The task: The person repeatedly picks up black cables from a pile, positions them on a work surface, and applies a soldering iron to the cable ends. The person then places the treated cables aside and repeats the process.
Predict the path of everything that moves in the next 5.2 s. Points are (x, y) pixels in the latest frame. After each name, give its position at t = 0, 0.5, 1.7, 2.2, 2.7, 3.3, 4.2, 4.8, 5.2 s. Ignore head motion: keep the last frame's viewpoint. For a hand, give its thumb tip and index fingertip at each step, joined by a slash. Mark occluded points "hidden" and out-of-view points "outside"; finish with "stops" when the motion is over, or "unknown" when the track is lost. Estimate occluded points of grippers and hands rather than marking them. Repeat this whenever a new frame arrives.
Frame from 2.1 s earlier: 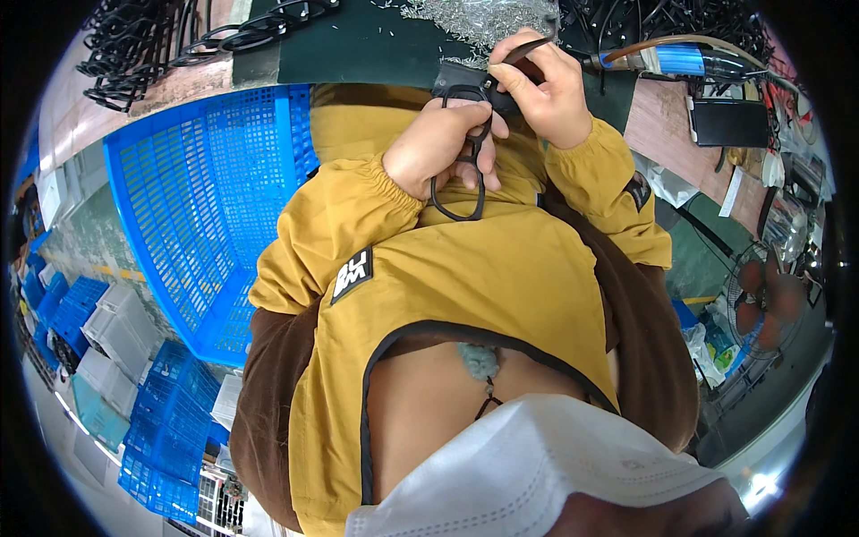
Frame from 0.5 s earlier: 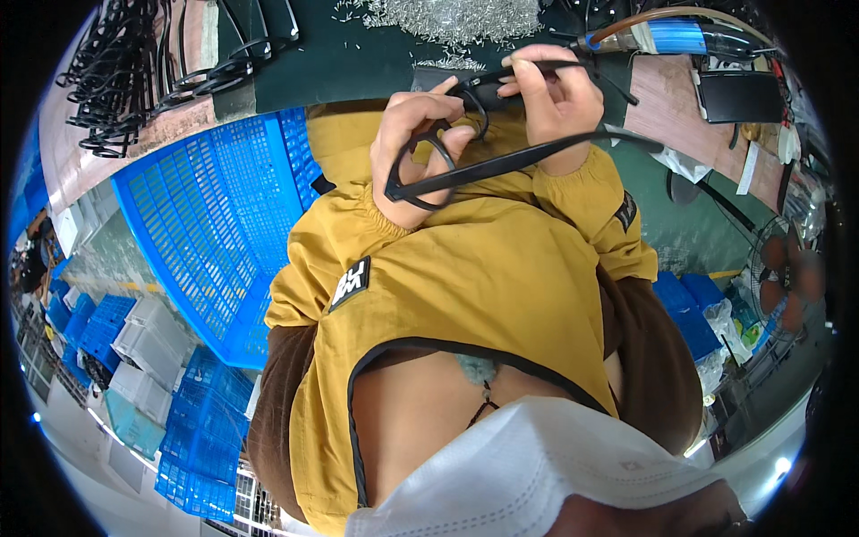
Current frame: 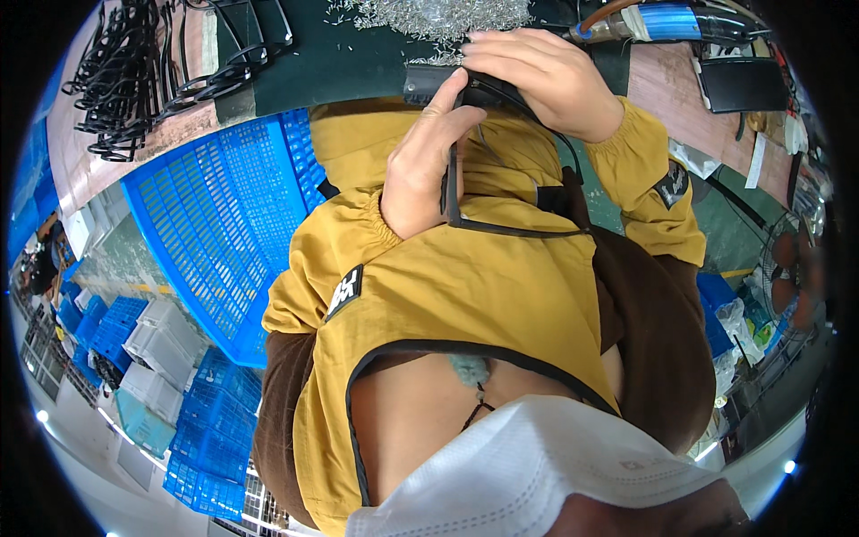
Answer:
blue and black electric screwdriver: (668, 23) (643, 16) (558, 17) (611, 28) (587, 28) (663, 24) (675, 29) stops
black eyeglass frame: (452, 158) (451, 158) (435, 153) (462, 169) (451, 167) (196, 227) hidden hidden hidden
black eyeglass temple arm: (521, 231) (513, 236) (495, 230) (356, 185) (352, 197) (145, 167) hidden hidden hidden
black eyeglass temple arm: (532, 114) (541, 121) (539, 129) (401, 54) (398, 46) (256, 181) hidden hidden hidden
left hand: (449, 122)/(476, 112) (456, 127)/(479, 114) (456, 114)/(471, 111) (476, 109)/(496, 112) (469, 108)/(493, 111) (172, 192)/(156, 207) outside unknown
right hand: (525, 68)/(484, 55) outside outside outside (566, 5)/(564, 11) outside outside outside (710, 101)/(708, 84)

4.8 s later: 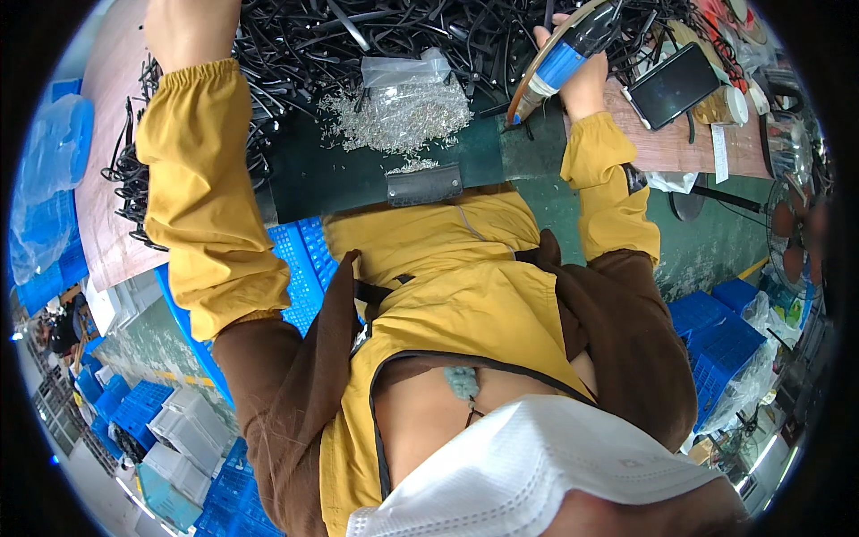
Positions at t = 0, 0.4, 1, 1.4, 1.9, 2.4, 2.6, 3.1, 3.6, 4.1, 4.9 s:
black eyeglass frame: hidden (354, 188) (429, 248) (433, 248) (415, 240) (385, 202) (367, 200) (356, 169) (423, 247) (428, 245) (379, 247)
black eyeglass temple arm: hidden (621, 137) (455, 148) (447, 146) (403, 141) hidden hidden hidden hidden hidden hidden
black eyeglass temple arm: hidden hidden hidden hidden hidden hidden (452, 90) (368, 122) (452, 145) (447, 145) (328, 149)
left hand: outside (324, 116)/(347, 120) (433, 192)/(457, 207) (436, 194)/(456, 211) (417, 187)/(440, 199) (361, 165)/(386, 165) (350, 163)/(370, 153) (376, 164)/(369, 174) (426, 204)/(451, 206) (429, 205)/(450, 200) (343, 193)/(364, 175)
right hand: (555, 35)/(561, 29) (620, 128)/(615, 113) (432, 167)/(428, 161) (429, 165)/(427, 166) (419, 172)/(390, 138) (408, 6)/outside (438, 68)/(437, 54) (365, 136)/(365, 121) (430, 167)/(431, 154) (429, 167)/(423, 162) (447, 152)/(420, 156)

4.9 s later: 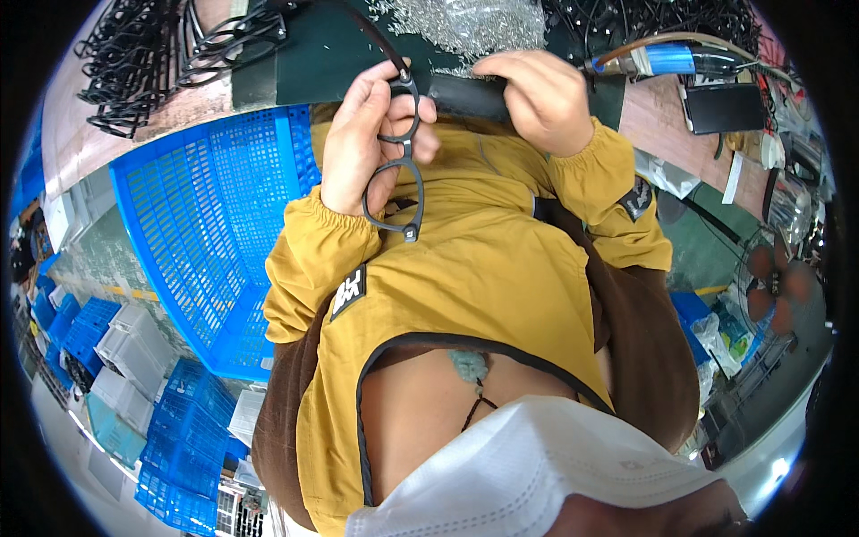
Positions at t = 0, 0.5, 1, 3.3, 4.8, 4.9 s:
blue and black electric screwdriver: (670, 59) (665, 60) (617, 37) (620, 62) stops
black eyeglass frame: (400, 156) (463, 107) (460, 190) (422, 99) (375, 94) (375, 92)
black eyeglass temple arm: (368, 26) (402, 35) (434, 46) hidden (335, 20) (333, 16)
left hand: (374, 80)/(402, 68) outside (452, 114)/(481, 106) (422, 72)/(411, 37) (392, 82)/(382, 48) (392, 81)/(383, 47)
right hand: (519, 69)/(492, 61) (703, 44)/(683, 12) (662, 9)/outside (669, 28)/(660, 25) unknown

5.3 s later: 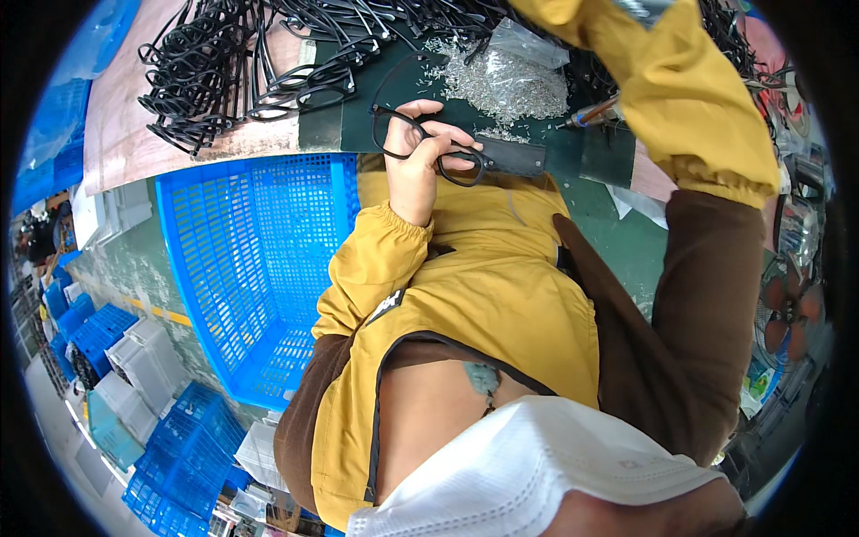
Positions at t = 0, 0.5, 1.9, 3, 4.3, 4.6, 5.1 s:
blue and black electric screwdriver: (600, 113) (600, 113) (600, 113) (667, 111) (648, 116) (678, 113) (672, 108)
black eyeglass frame: (429, 145) (427, 145) (509, 221) (507, 218) (510, 204) (274, 205) hidden
black eyeglass temple arm: (395, 71) (355, 110) (560, 288) (553, 292) (556, 280) hidden hidden
left hand: (442, 136)/(435, 104) (432, 126)/(426, 100) (514, 202)/(533, 180) (517, 197)/(536, 182) (516, 180)/(533, 173) (303, 176)/(286, 159) (304, 91)/(295, 54)
right hand: outside (630, 52)/(624, 34) (678, 116)/(674, 96) (676, 68)/(672, 60) (638, 115)/(618, 106) (689, 89)/(680, 83) (671, 86)/(671, 83)

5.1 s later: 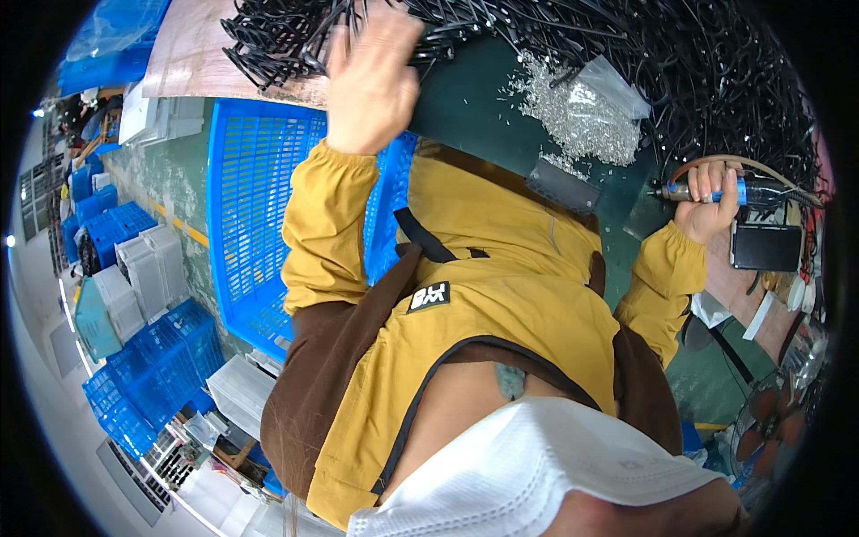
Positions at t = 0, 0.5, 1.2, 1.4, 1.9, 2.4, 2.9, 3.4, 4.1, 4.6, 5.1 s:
black eyeglass frame: hidden hidden hidden hidden hidden hidden hidden outside (423, 59) (451, 29) (537, 179)
black eyeglass temple arm: hidden hidden hidden hidden hidden hidden hidden hidden (776, 210) (711, 256) (634, 178)
stack of assembled black eyeglasses: (279, 40) (279, 40) outside outside (245, 15) stops
left hand: (391, 65)/(392, 28) (457, 89)/(416, 68) outside outside outside outside outside outside (439, 37)/(425, 1) (431, 7)/(458, 12) (559, 136)/(581, 178)
right hand: (731, 170)/(731, 168) (729, 169)/(727, 151) (735, 190)/(729, 176) (736, 190)/(729, 179) (732, 179)/(724, 165) (718, 164)/(711, 140) (752, 183)/(749, 151) (744, 125)/(774, 131) (783, 202)/(785, 188) (729, 247)/(721, 236) (630, 169)/(629, 162)

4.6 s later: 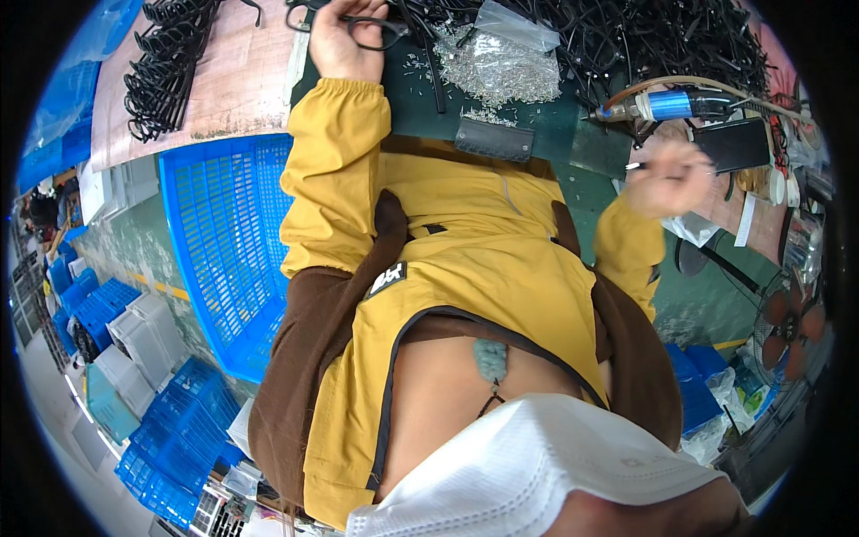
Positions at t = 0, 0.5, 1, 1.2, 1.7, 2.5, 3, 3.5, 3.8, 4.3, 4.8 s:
blue and black electric screwdriver: (668, 105) (668, 105) (668, 105) (668, 105) (668, 105) (668, 105) (668, 105) (668, 105) (668, 105) (668, 105) (633, 91)
black eyeglass frame: (346, 24) (460, 138) (476, 198) (477, 197) (482, 198) (402, 162) (447, 149) (470, 182) (473, 182) (490, 197) (489, 198)
black eyeglass temple arm: (670, 166) (558, 108) (546, 108) (540, 96) (545, 97) (360, 57) (451, 83) (533, 190) (536, 196) (534, 256) (528, 259)
black eyeglass temple arm: hidden hidden hidden hidden hidden hidden (568, 116) (561, 115) (558, 111) (552, 171) (559, 175)
left hand: (321, 9)/(349, 6) (469, 90)/(505, 125) (497, 168)/(523, 165) (496, 168)/(521, 167) (498, 166)/(526, 167) (396, 120)/(421, 116) (464, 131)/(447, 121) (494, 174)/(461, 149) (494, 174)/(467, 148) (488, 176)/(510, 150) (496, 183)/(514, 158)
right hand: (686, 151)/(674, 143) (551, 100)/(548, 94) (519, 119)/(519, 109) (515, 117)/(515, 109) (515, 113)/(514, 105) outside (530, 118)/(535, 109) (527, 114)/(530, 108) (522, 115)/(525, 107) (609, 150)/(605, 132) (679, 69)/(645, 34)

